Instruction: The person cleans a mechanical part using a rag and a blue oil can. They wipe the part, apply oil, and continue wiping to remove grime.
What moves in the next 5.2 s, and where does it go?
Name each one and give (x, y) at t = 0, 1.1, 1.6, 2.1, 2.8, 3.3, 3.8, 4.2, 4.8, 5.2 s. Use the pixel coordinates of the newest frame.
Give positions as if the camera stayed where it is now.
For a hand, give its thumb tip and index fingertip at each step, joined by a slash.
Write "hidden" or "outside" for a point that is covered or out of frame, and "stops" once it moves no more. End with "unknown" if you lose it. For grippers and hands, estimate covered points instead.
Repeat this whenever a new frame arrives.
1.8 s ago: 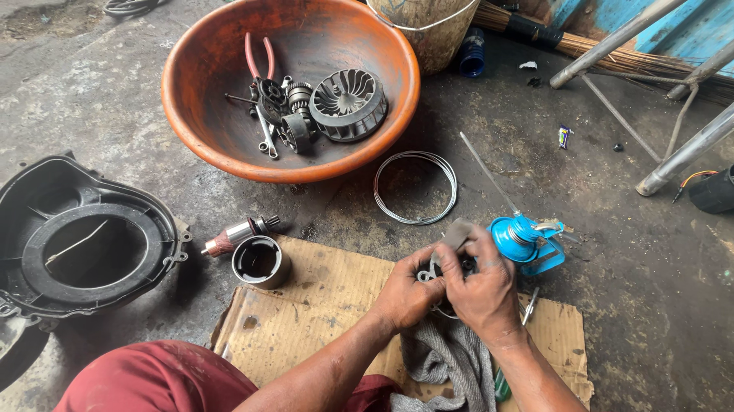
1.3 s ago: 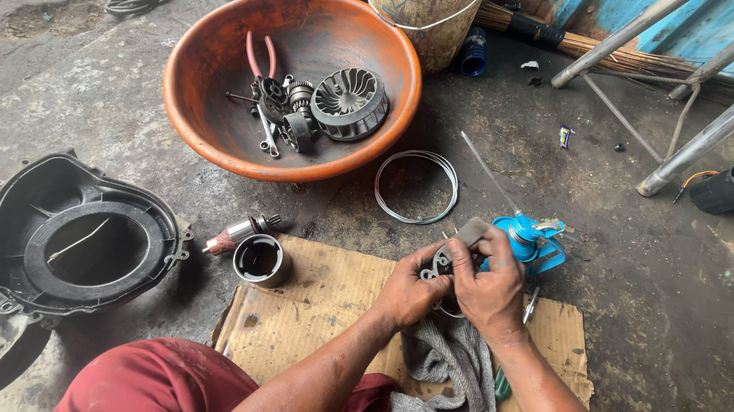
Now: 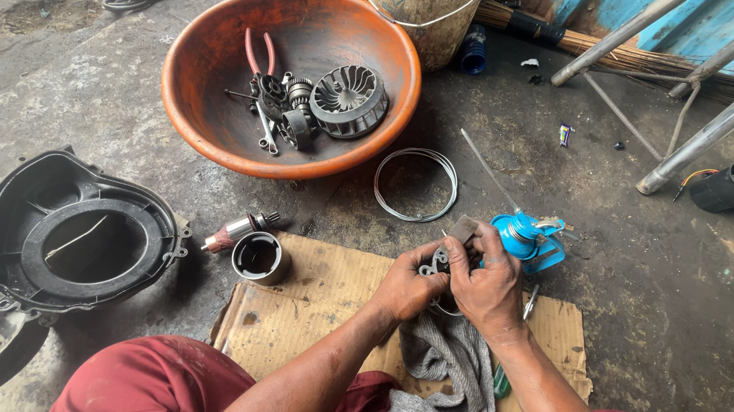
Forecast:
cast metal starter motor housing: (443, 272) (442, 273) (442, 273) (442, 277) (428, 254) (410, 237) (448, 285) (431, 246) (459, 305) (421, 253)
grey knit rag: (447, 360) (447, 360) (447, 360) (447, 360) (447, 360) (449, 341) (437, 302) (486, 307) (448, 246) (506, 290)
flat metal scraper blade: (462, 231) (462, 233) (459, 234) (451, 241) (511, 262) hidden hidden hidden hidden hidden
left hand: (449, 281)/(454, 247) (448, 281)/(454, 246) (449, 281)/(456, 249) (448, 280)/(455, 254) (426, 248)/(429, 228) (365, 198)/(406, 208) (457, 259)/(469, 257) (389, 213)/(428, 223) (467, 258)/(457, 287) (393, 210)/(434, 227)
right hand: (450, 241)/(466, 226) (450, 242)/(466, 226) (446, 244)/(460, 227) (438, 251)/(447, 235) (506, 266)/(506, 272) (447, 314)/(447, 311) (470, 251)/(471, 240) (508, 236)/(517, 231) (487, 249)/(476, 224) (526, 263)/(503, 238)

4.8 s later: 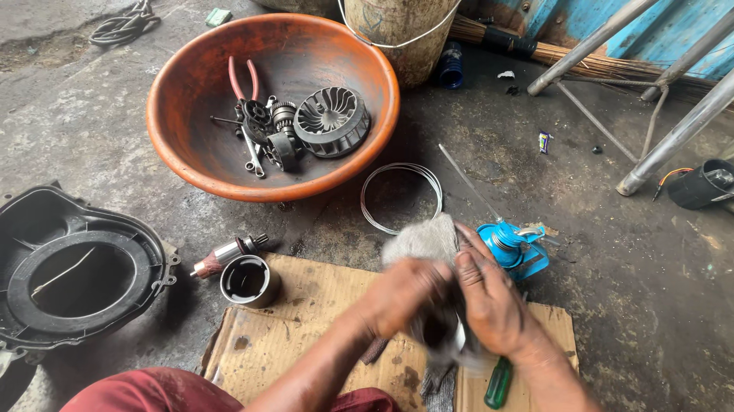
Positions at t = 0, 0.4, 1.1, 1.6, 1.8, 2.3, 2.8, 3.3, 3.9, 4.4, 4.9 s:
cast metal starter motor housing: (442, 315) (401, 266) (415, 301) (384, 239) (408, 263) (414, 290) stops
grey knit rag: (427, 257) (484, 298) (449, 307) (403, 364) stops
flat metal scraper blade: hidden hidden hidden (465, 319) (463, 324) (476, 242) (452, 246) stops
left hand: (445, 269)/(440, 298) (371, 225)/(413, 240) (423, 249)/(419, 272) (342, 205)/(382, 213) (386, 229)/(413, 235) (408, 261)/(416, 274) (402, 261)/(414, 272) stops
right hand: (464, 258)/(455, 235) (502, 269)/(480, 247) (447, 257)/(438, 254) (472, 320)/(470, 299) (480, 325)/(473, 314) (469, 248)/(476, 232) (446, 261)/(458, 233) (441, 262)/(454, 232) (443, 263)/(452, 236) (441, 264)/(451, 237) (442, 261)/(454, 232)

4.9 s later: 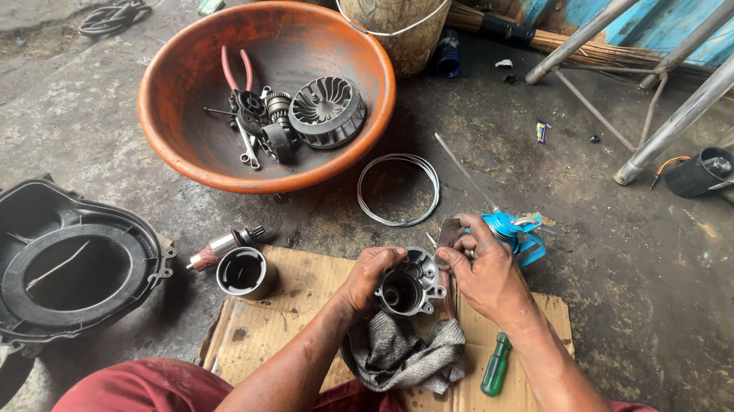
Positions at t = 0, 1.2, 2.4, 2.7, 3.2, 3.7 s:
cast metal starter motor housing: (408, 283) (400, 262) (358, 211) (340, 203) (386, 211) (398, 219)
grey knit rag: (405, 354) (405, 354) (413, 306) (422, 353) (444, 337) (429, 338)
flat metal scraper blade: (448, 235) (458, 270) (468, 311) (471, 324) (471, 324) hidden
left hand: (401, 251)/(411, 267) (368, 219)/(407, 239) (290, 187)/(348, 185) (363, 203)/(356, 180) (413, 259)/(377, 178) (420, 260)/(395, 192)
right hand: (442, 251)/(454, 222) (455, 285)/(464, 262) (450, 275)/(449, 280) (402, 346)/(379, 332) (385, 369)/(377, 354) (446, 283)/(448, 289)

